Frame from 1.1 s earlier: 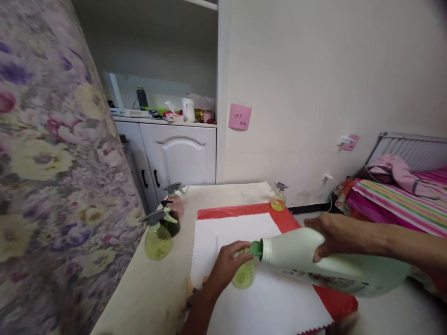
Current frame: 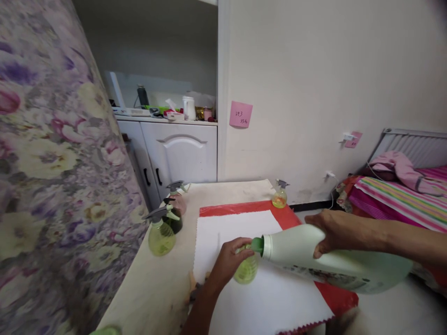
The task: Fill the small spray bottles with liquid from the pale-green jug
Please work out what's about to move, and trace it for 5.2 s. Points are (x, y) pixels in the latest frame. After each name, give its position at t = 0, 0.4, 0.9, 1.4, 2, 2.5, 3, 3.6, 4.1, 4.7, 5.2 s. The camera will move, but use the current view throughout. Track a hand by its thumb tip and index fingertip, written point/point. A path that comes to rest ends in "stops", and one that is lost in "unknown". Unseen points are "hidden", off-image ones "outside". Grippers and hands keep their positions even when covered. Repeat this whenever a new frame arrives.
pale-green detergent jug: (331, 259) (332, 259) (333, 260) (332, 259) (333, 259) (332, 260) (333, 260) (333, 260) (327, 268) (325, 273) (278, 219)
right hand: (317, 257)/(316, 237) (319, 255)/(317, 238) (320, 254)/(318, 239) (319, 256)/(317, 239) (318, 255)/(315, 238) (317, 255)/(314, 238) (317, 254)/(314, 239) (318, 255)/(313, 239) (315, 263)/(317, 248) (322, 265)/(321, 253) (288, 217)/(293, 218)

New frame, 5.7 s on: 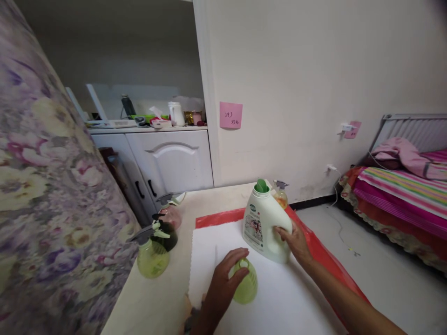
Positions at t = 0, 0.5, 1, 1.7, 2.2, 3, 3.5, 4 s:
grey and pink trigger spray head: (191, 319) (191, 319) (205, 313) (196, 292) (172, 278) (199, 275) (245, 250) (242, 262)
left hand: (246, 269)/(250, 255) (234, 265)/(239, 255) (199, 328)/(208, 302) (199, 300)/(200, 279) (171, 284)/(174, 268) (209, 279)/(210, 264) (249, 254)/(252, 250) (243, 250)/(248, 244)
right hand: (276, 227)/(277, 226) (275, 294)/(278, 267) (246, 311)/(255, 268) (248, 306)/(255, 270) (248, 304)/(253, 269) stops

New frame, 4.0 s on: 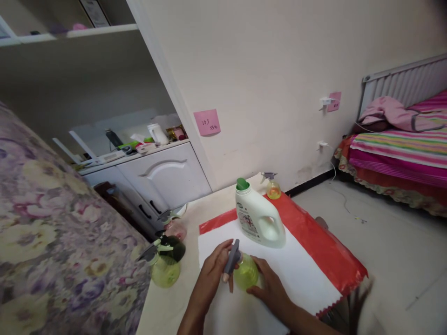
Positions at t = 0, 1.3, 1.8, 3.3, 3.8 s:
yellow-green spray bottle body: (245, 273) (244, 284) outside (293, 300) (283, 304)
grey and pink trigger spray head: (233, 259) (201, 275) hidden (263, 264) (255, 279)
left hand: (227, 249)/(236, 241) (227, 266)/(226, 250) (234, 320)/(231, 298) (255, 269)/(254, 258) (251, 277)/(251, 263)
right hand: (252, 290)/(249, 258) (245, 307)/(243, 260) outside/(256, 304) (296, 279)/(274, 295) (290, 290)/(274, 305)

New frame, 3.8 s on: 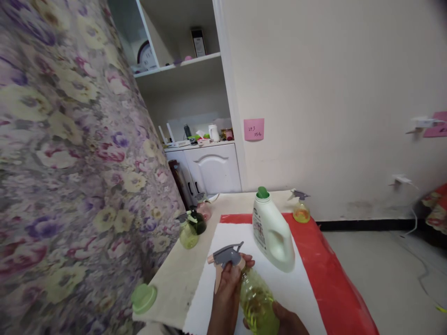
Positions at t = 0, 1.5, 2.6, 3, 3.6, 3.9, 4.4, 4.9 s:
yellow-green spray bottle body: (258, 304) (259, 303) (264, 309) (265, 311) (262, 310) stops
grey and pink trigger spray head: (228, 256) (234, 255) (239, 256) (238, 257) (238, 253) (238, 252) (237, 252) (241, 255)
left hand: (238, 265)/(243, 257) (242, 264)/(236, 250) (242, 264)/(246, 252) (238, 263)/(249, 254) (239, 263)/(237, 239) (241, 263)/(238, 239) (243, 261)/(238, 239) (243, 266)/(243, 245)
right hand: (271, 301)/(253, 304) (277, 328)/(259, 285) (271, 282)/(251, 312) (270, 282)/(252, 314) (269, 284)/(250, 314) (270, 288)/(252, 312) (268, 292)/(251, 308) (270, 291)/(252, 306)

